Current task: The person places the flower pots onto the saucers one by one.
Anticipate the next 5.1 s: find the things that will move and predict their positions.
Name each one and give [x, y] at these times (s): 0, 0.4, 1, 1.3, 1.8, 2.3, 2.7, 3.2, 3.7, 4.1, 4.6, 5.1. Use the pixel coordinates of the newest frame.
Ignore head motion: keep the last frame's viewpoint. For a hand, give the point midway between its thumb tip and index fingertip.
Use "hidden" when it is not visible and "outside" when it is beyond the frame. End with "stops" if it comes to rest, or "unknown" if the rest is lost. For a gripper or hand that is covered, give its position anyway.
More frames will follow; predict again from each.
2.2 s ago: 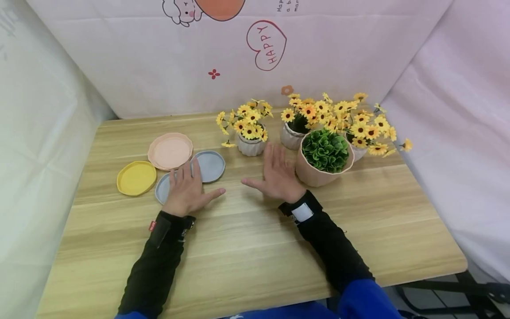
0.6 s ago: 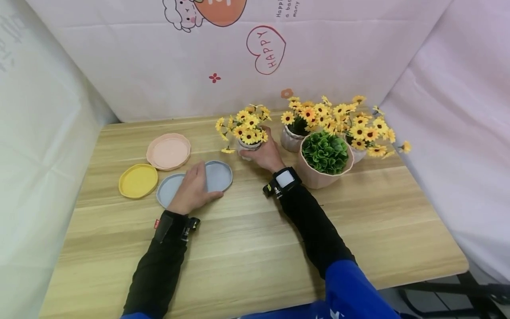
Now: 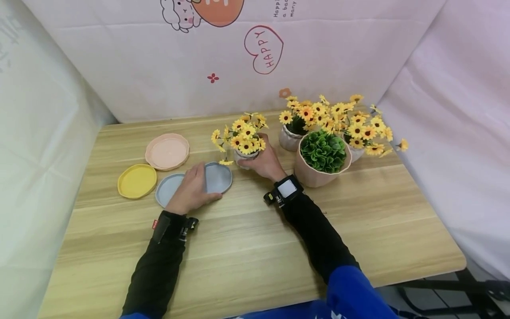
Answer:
white pot of yellow daisies: [246, 148] [244, 154] [243, 156] [242, 156] [240, 153] [228, 160] [222, 166] [220, 169] [221, 171] [221, 170] [222, 171] [221, 165]
left hand: [217, 179] [218, 178] [219, 178] [219, 178] [218, 179] [232, 180] [228, 179] [223, 182] [222, 182] [224, 178] [230, 177] [230, 175]
right hand: [252, 147] [250, 154] [250, 156] [249, 155] [248, 152] [237, 159] [228, 165] [226, 167] [226, 169] [227, 173] [229, 172] [228, 167]

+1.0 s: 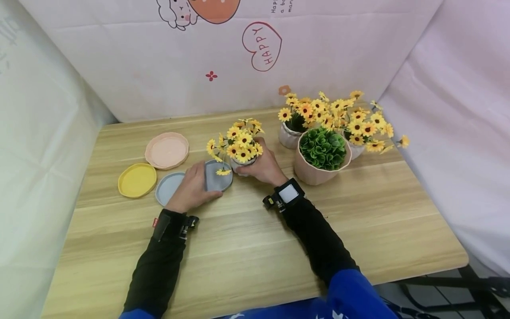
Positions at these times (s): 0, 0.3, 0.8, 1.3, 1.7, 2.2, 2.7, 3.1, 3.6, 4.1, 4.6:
white pot of yellow daisies: [242, 154] [241, 154] [239, 152] [227, 159] [221, 164] [219, 168] [220, 169] [220, 169] [221, 170] [220, 164] [220, 157]
left hand: [218, 176] [218, 176] [218, 177] [231, 179] [227, 178] [222, 180] [221, 180] [223, 177] [229, 176] [229, 174] [227, 164]
right hand: [249, 154] [248, 153] [247, 151] [236, 157] [227, 163] [225, 166] [226, 168] [226, 171] [228, 171] [227, 165] [226, 159]

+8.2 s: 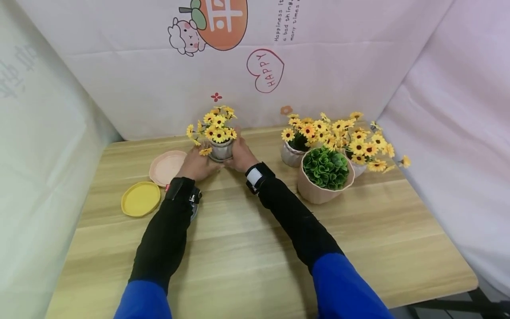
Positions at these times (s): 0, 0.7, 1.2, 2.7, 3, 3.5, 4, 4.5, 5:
pink saucer: [171, 168] [171, 168] [174, 168] [208, 179] [211, 182] [223, 188] [242, 200] stops
pink pot with green plant: [325, 175] [325, 175] [325, 173] [326, 172] [325, 172] [325, 173] [323, 173] [317, 173] [308, 174]
left hand: [220, 154] [181, 169] [178, 168] [212, 180] [215, 183] [226, 190] [245, 201] stops
right hand: [236, 144] [257, 172] [319, 190] [317, 190] [316, 190] [317, 191] [315, 191] [309, 193] [302, 193]

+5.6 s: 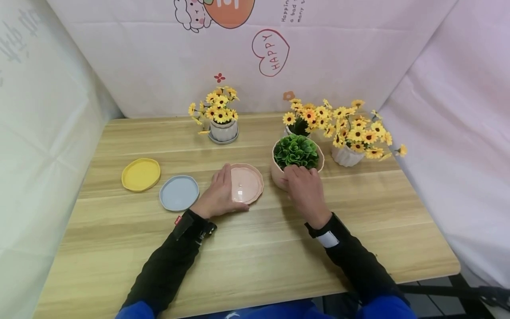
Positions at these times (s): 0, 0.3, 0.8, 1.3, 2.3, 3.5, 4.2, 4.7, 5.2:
pink saucer: [242, 183] [242, 183] [242, 184] [242, 184] [239, 191] [241, 193] [246, 187] [251, 180] [255, 172]
pink pot with green plant: [297, 162] [293, 162] [287, 163] [283, 158] [241, 169] [243, 169] [248, 163] [254, 157] [258, 149]
right hand: [290, 178] [286, 180] [280, 182] [275, 176] [241, 193] [255, 171] [261, 165] [266, 159] [270, 151]

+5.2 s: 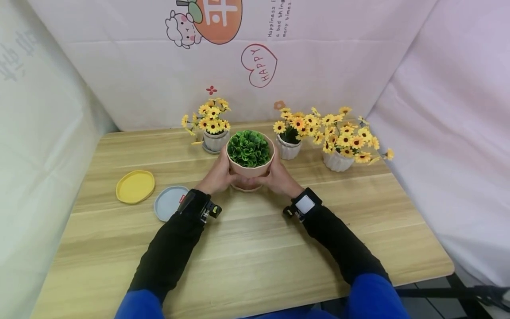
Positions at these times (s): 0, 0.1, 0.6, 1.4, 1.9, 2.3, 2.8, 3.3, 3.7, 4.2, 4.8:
pink saucer: [247, 179] [247, 178] [248, 171] [248, 163] [246, 159] [244, 156] [242, 151] stops
pink pot with green plant: [249, 157] [249, 156] [250, 150] [251, 141] [249, 137] [246, 134] [243, 129] stops
left hand: [243, 158] [244, 156] [244, 150] [243, 141] [242, 138] [239, 135] [236, 131] [233, 134] [220, 151] [179, 187] [169, 204]
right hand: [262, 158] [263, 157] [264, 151] [264, 144] [261, 140] [259, 137] [256, 133] [257, 132] [262, 151] [298, 164] [292, 135]

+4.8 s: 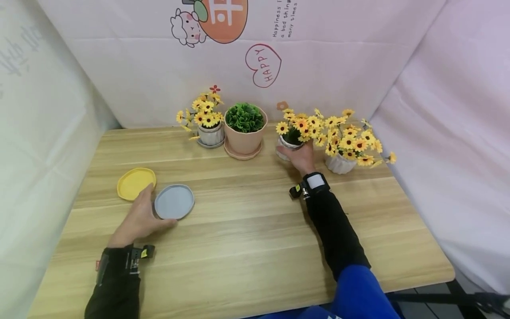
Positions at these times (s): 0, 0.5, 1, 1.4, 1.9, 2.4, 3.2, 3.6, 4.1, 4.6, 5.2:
gray saucer: [175, 202] [174, 201] [177, 201] [189, 198] [208, 193] [226, 188] [229, 188] [229, 188] [229, 189] [229, 188] hidden
white pot of yellow daisies: [292, 137] [292, 138] [291, 137] [291, 137] [291, 137] [292, 138] [288, 141] [285, 143] [281, 150] [278, 156] [271, 161]
left hand: [169, 202] [176, 202] [180, 202] [192, 199] [210, 192] [227, 188] [230, 188] unknown
right hand: [294, 136] [293, 135] [293, 135] [293, 135] [293, 135] [293, 134] [288, 138] [284, 141] [280, 146] [275, 153] [268, 158]

